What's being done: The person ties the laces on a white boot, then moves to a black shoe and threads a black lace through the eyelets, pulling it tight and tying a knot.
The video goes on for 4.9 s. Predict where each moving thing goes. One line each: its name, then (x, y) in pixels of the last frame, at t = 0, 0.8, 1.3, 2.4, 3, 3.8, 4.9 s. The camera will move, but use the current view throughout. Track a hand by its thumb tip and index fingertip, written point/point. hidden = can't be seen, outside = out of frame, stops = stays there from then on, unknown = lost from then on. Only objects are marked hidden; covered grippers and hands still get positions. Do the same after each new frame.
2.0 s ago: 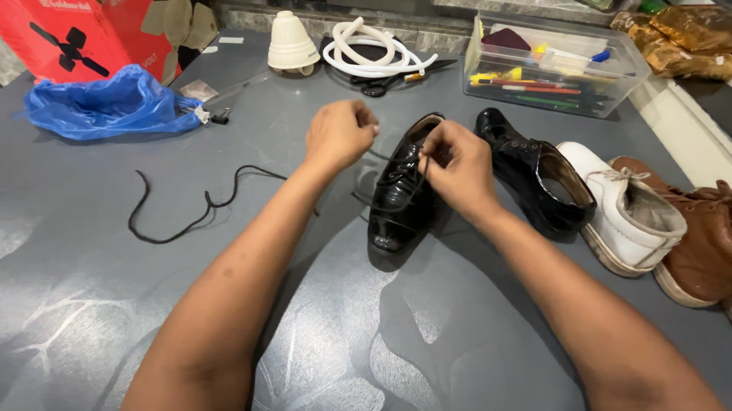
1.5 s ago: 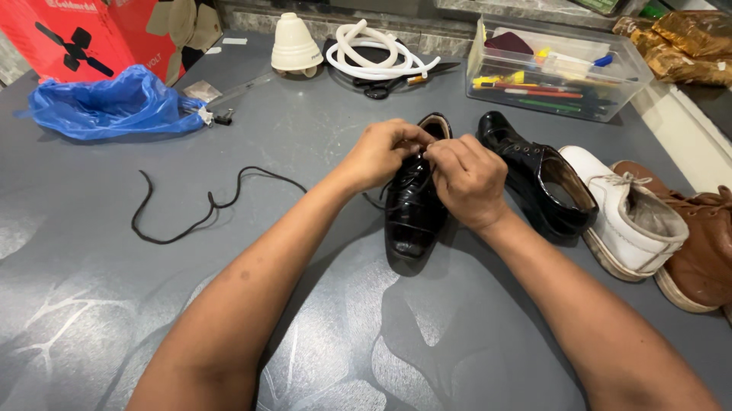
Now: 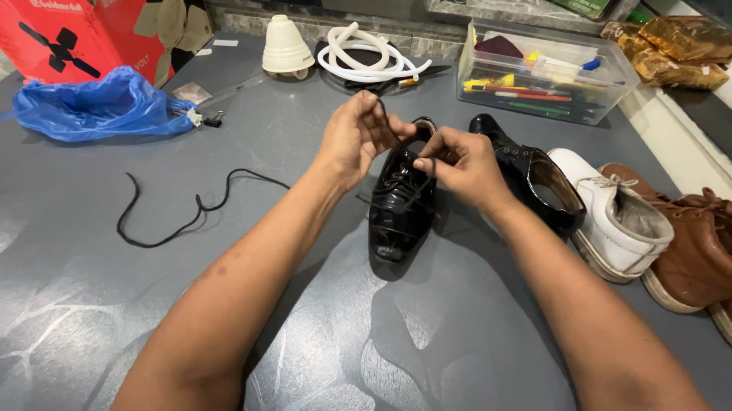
black leather dress shoe: (403, 203) (400, 190) (397, 196) (386, 199) stops
black shoelace: (405, 169) (403, 161) (401, 172) (394, 162) (387, 165) (385, 169) (394, 161)
left hand: (371, 94)/(376, 113) (354, 99)/(356, 114) (432, 124)/(435, 145) (402, 155)/(390, 155) (312, 157)/(326, 158) (366, 162)/(364, 154) (390, 140)/(383, 113)
right hand: (419, 164)/(429, 160) (432, 160)/(440, 157) (414, 151)/(410, 132) (412, 150)/(415, 144) (423, 168)/(417, 162) (395, 155)/(388, 142) (405, 144)/(409, 139)

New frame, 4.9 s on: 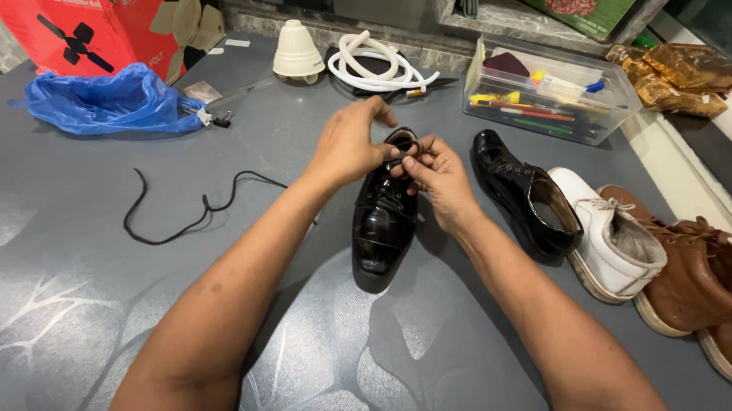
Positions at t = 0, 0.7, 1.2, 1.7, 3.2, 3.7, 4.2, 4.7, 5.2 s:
left hand: (392, 153)/(387, 126) (389, 169)/(380, 162) (390, 159)/(393, 154) (386, 159)/(383, 159) (398, 177)/(389, 161) (384, 175)/(386, 165) (389, 180)/(390, 170) (388, 175)/(389, 167) (388, 170)/(387, 163)
right hand: (407, 158)/(411, 153) (403, 162)/(409, 160) (404, 170)/(405, 161) (400, 169)/(412, 164) (416, 152)/(414, 157) (420, 155)/(427, 157) (434, 139)/(432, 142) (400, 165)/(397, 166) (399, 179)/(400, 173)

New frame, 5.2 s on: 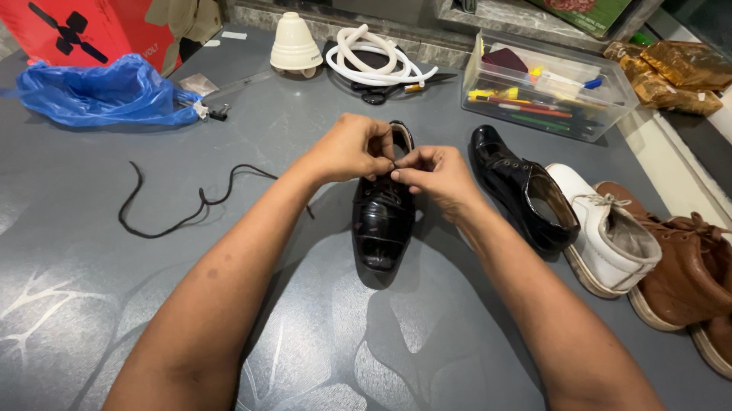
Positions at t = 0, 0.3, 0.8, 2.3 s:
right hand: (397, 174)/(398, 168) (403, 164)/(402, 163) (397, 165)/(395, 157) (412, 193)/(414, 180)

